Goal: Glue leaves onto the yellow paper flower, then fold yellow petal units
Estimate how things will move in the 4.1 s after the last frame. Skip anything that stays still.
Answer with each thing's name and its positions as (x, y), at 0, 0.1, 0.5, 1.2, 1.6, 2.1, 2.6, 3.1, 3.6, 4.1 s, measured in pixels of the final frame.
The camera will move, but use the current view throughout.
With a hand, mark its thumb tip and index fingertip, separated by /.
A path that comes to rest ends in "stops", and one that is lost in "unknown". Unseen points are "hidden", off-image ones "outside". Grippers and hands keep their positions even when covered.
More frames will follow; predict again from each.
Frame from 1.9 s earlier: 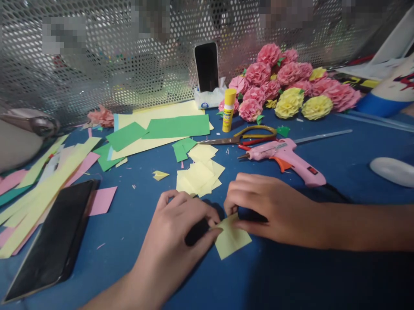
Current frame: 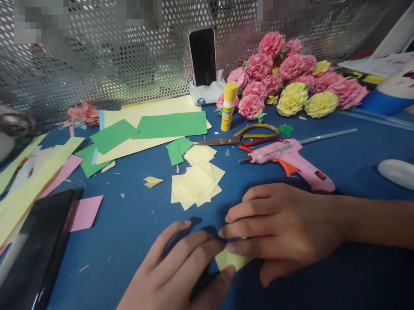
small yellow origami paper square: (234, 257) (232, 256) (232, 258) (233, 267) (241, 272) (236, 254) (238, 255) (237, 252) (237, 251) (237, 245)
left hand: (222, 267)/(225, 259) (219, 263)/(214, 261) (221, 269)/(215, 276) (218, 252)/(230, 260) (215, 268)/(233, 260) (216, 246)/(225, 230) (221, 265)/(239, 253) (224, 272)/(239, 262) (219, 268)/(238, 258) (215, 274)/(234, 262)
right hand: (254, 284)/(232, 250) (248, 296)/(220, 254) (246, 281)/(234, 253) (257, 262)/(254, 260) (245, 252)/(236, 243) (239, 235)/(244, 242) (251, 240)/(240, 239) (264, 250)/(247, 247) (260, 249)/(252, 248) (251, 255)/(240, 241)

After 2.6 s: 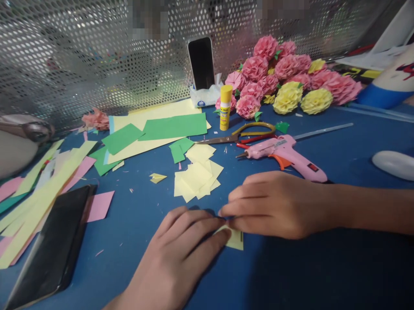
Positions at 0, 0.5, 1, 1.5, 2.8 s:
small yellow origami paper square: (233, 237) (232, 235) (232, 234) (233, 230) (224, 229)
left hand: (217, 244)/(234, 236) (220, 251)/(234, 245) (216, 247)/(234, 242) (212, 252)/(230, 246) (213, 231)/(203, 246)
right hand: (244, 223)/(236, 225) (254, 230)/(242, 233) (251, 229)/(247, 233) (244, 237)/(236, 227) (243, 226)/(255, 229)

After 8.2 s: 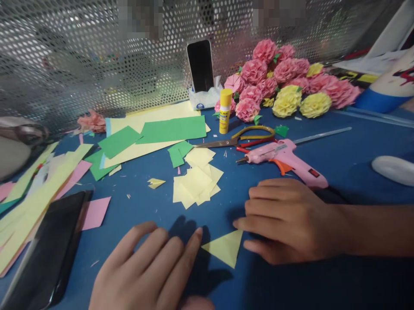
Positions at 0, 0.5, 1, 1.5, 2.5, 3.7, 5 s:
small yellow origami paper square: (226, 246) (227, 238) (226, 233) (227, 231) (224, 232) (224, 230) (225, 239)
left hand: (208, 304)/(201, 241) outside/(229, 252) (231, 305)/(223, 249) (224, 302)/(225, 245) (227, 296)/(226, 257) (228, 294)/(228, 253) (226, 284)/(224, 247)
right hand: (246, 245)/(244, 231) (240, 223)/(246, 228) (234, 237)/(243, 238) (238, 230)/(253, 238) (230, 249)/(229, 223) (229, 238)/(224, 220) (235, 255)/(224, 232)

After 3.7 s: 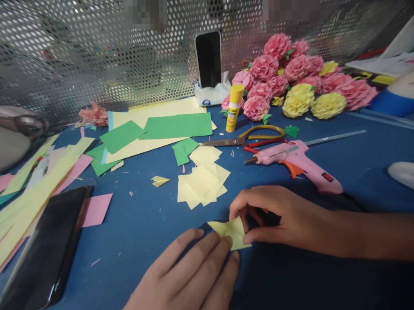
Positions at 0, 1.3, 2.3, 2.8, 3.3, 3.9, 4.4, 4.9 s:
small yellow origami paper square: (232, 233) (233, 244) (239, 245) (249, 249) (243, 239) (244, 238) (244, 239) (239, 231)
left hand: (238, 303)/(237, 258) (237, 293)/(232, 252) outside/(245, 283) outside/(244, 257) (238, 298)/(235, 252) (240, 295)/(236, 249) (242, 296)/(239, 252) (242, 306)/(241, 249)
right hand: (238, 242)/(233, 223) (246, 262)/(232, 235) (246, 238)/(241, 244) (245, 244)/(240, 244) (250, 233)/(244, 238) (253, 236)/(251, 237) (264, 247)/(266, 248) (250, 236)/(250, 233)

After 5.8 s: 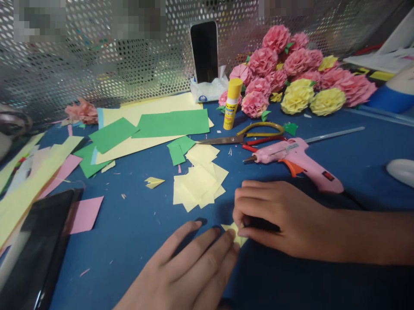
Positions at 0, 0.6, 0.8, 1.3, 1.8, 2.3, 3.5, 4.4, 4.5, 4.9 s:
small yellow origami paper square: (236, 233) (236, 233) (236, 234) (239, 239) (240, 237) (237, 231) (247, 248) (242, 250) (241, 248) (240, 261)
left hand: (236, 303)/(239, 253) (240, 307)/(240, 254) (241, 306)/(240, 253) (243, 305)/(246, 255) (242, 308)/(244, 254) (242, 308)/(240, 258) (230, 295)/(243, 264) (236, 303)/(242, 269) (238, 309)/(241, 267) (232, 299)/(240, 268)
right hand: (239, 228)/(247, 231) (240, 227)/(245, 230) (242, 226)/(246, 231) (244, 227)/(247, 231) (256, 248)/(260, 244) (257, 240)/(258, 235) (244, 238)/(247, 233) (252, 238)/(250, 242) (251, 235)/(237, 251) (248, 227)/(229, 260)

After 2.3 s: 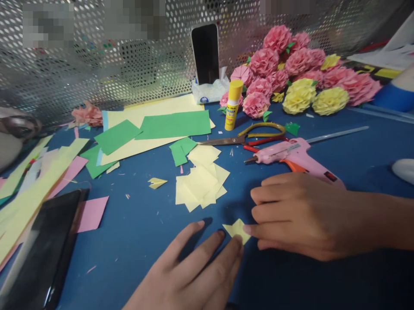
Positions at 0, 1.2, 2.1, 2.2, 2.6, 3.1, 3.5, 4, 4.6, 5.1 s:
small yellow origami paper square: (238, 231) (248, 248) (242, 250) (242, 248) (241, 260) stops
left hand: (244, 307)/(241, 258) (232, 294)/(244, 263) (237, 301)/(243, 269) (239, 307)/(242, 267) (233, 297)/(241, 267) (216, 261)/(223, 269) (216, 252)/(222, 261) (211, 249)/(221, 256) (205, 248)/(207, 256) (204, 238)/(205, 239)
right hand: (258, 240)/(259, 236) (245, 238)/(248, 233) (252, 238)/(250, 242) (251, 235)/(237, 250) (249, 227)/(230, 259) (252, 243)/(224, 270) (259, 249)/(224, 268) (262, 257)/(218, 258) outside/(209, 251) (286, 277)/(211, 239)

